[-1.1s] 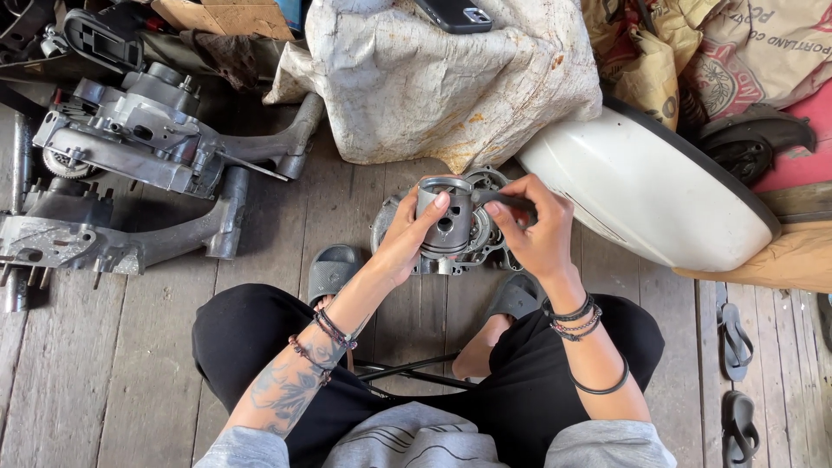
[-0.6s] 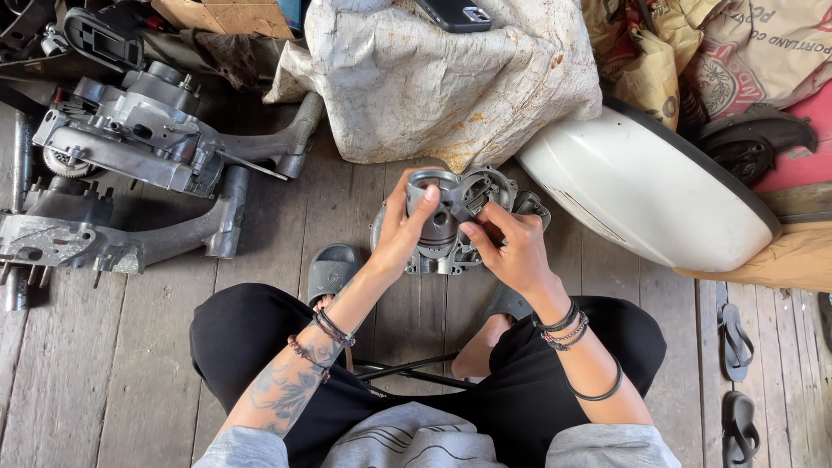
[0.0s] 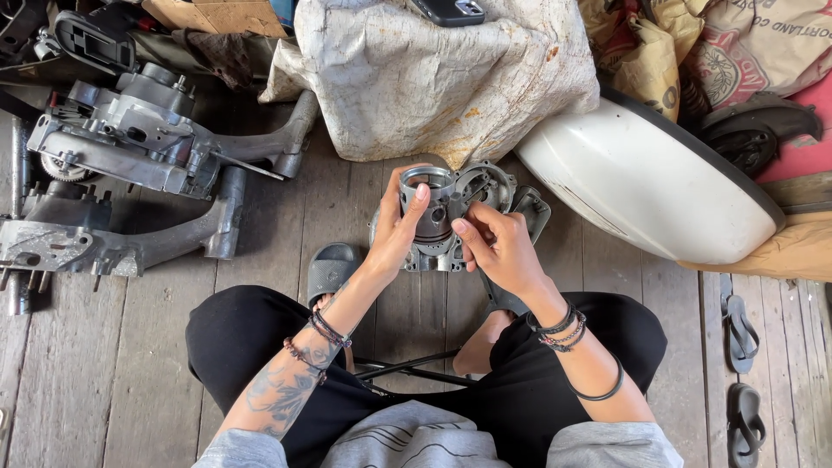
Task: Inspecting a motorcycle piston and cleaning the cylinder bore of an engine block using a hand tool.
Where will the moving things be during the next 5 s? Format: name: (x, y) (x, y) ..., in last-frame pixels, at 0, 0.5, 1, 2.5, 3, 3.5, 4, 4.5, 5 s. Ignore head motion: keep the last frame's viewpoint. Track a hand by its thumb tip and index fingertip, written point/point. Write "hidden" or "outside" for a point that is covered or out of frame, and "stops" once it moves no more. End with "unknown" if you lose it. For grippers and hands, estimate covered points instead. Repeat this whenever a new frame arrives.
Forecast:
silver metal piston: (429, 205) (436, 213) (445, 218) (447, 204) (445, 203) (444, 204) (445, 204) (446, 210) (434, 203)
dark flat hand file: (473, 221) (489, 212) (514, 195) (515, 197) (525, 194) (523, 195) (527, 194) (533, 196) (480, 206)
left hand: (424, 187)/(432, 173) (428, 189)/(444, 182) (429, 187)/(458, 182) (439, 194)/(441, 167) (438, 198)/(440, 167) (440, 198)/(439, 166) (445, 200)/(440, 167) (416, 175)/(449, 169) (434, 183)/(437, 180)
right hand: (455, 221)/(466, 248) (472, 203)/(478, 231) (487, 198)/(492, 197) (452, 227)/(481, 200) (461, 217)/(491, 194) (460, 219)/(487, 194) (462, 221)/(491, 195) (520, 175)/(500, 190) (476, 203)/(479, 208)

